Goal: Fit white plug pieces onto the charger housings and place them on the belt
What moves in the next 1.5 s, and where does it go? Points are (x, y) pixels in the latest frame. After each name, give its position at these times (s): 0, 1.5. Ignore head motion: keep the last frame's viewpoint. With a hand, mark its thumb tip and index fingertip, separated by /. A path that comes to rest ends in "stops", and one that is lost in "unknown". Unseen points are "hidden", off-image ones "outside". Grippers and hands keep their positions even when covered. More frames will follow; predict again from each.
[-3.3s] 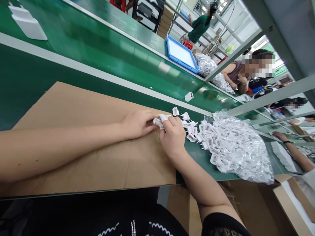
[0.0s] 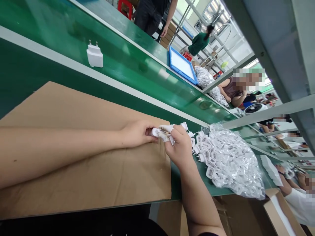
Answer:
white charger housing: (153, 132) (150, 85)
white two-pin plug piece: (157, 132) (146, 80)
left hand: (161, 140)/(158, 138) (149, 89)/(145, 87)
right hand: (166, 135)/(160, 129) (179, 142)/(172, 133)

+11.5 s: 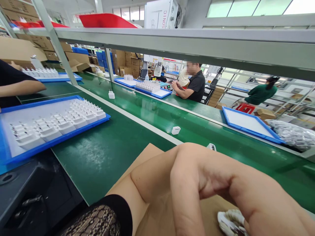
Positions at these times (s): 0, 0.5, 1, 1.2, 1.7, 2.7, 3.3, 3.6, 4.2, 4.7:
white charger housing: (176, 130) (176, 130) (176, 130) (176, 130) (197, 162) (240, 225) (226, 214) (223, 212) (225, 214) (206, 143)
white two-pin plug piece: hidden hidden (220, 216) (222, 219) (226, 221) (243, 221) (227, 213) (225, 213) (227, 215) (206, 140)

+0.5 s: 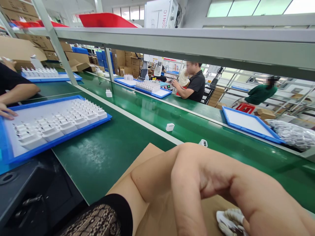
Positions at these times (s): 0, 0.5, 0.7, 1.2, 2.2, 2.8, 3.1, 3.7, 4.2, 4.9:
white charger housing: (170, 127) (170, 127) (170, 127) (193, 159) (241, 225) (226, 213) (223, 212) (225, 214) (206, 143) (224, 153)
white two-pin plug piece: hidden (220, 215) (222, 218) (226, 220) (242, 220) (227, 212) (225, 212) (227, 214) (206, 139) (228, 150)
white charger housing: (203, 143) (203, 143) (203, 143) (203, 143) (203, 143) (203, 143) (203, 143) (203, 143) (203, 143) (187, 121)

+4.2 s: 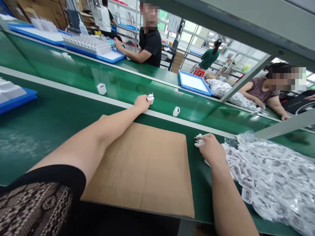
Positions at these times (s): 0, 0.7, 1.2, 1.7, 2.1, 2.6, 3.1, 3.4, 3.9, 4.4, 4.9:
white charger housing: (101, 88) (123, 78) (173, 110) (170, 136) (170, 144) (171, 142) (173, 145) (173, 147) (167, 144) stops
white two-pin plug piece: (199, 140) (200, 140) (198, 140) (202, 132) (187, 136) (179, 143) (184, 137) (185, 137) (170, 142) stops
white charger housing: (176, 111) (176, 111) (168, 119) (162, 124) stops
left hand: (152, 102)/(150, 100) (122, 85)/(118, 79) (171, 113)/(171, 110) (166, 140)/(167, 135) (169, 150)/(174, 141) (168, 150)/(177, 141) (168, 149)/(181, 139) (171, 152)/(182, 146) (172, 152)/(170, 146) (171, 150)/(171, 147) (172, 150)/(166, 148)
right hand: (203, 145)/(198, 140) (198, 143)/(196, 139) (197, 143)/(196, 134) (201, 132)/(199, 127) (188, 136)/(185, 136) (181, 145)/(177, 141) (189, 141)/(186, 135) (186, 138)/(187, 132) (177, 145)/(172, 139) (178, 149)/(169, 142) (175, 145)/(175, 135)

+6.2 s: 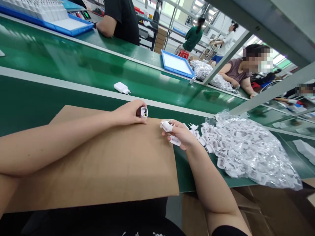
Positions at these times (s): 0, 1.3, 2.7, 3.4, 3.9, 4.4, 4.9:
white charger housing: (143, 112) (147, 127) (153, 126) (123, 78) (114, 65) stops
white two-pin plug piece: (166, 126) (134, 117) (157, 125) (123, 73) (114, 56) stops
white two-pin plug pieces: hidden hidden hidden (178, 121) (174, 120) (201, 117) (183, 114)
left hand: (149, 124)/(147, 112) (157, 135)/(152, 133) (156, 132)/(152, 128) (125, 84)/(117, 79) (161, 128)/(163, 119) (160, 131)/(162, 125) (163, 133)/(163, 122)
right hand: (162, 127)/(164, 124) (158, 126)/(155, 122) (158, 128)/(156, 127) (181, 122)/(182, 119) (179, 121)/(176, 120) (204, 107)/(200, 112) (182, 112)/(182, 113)

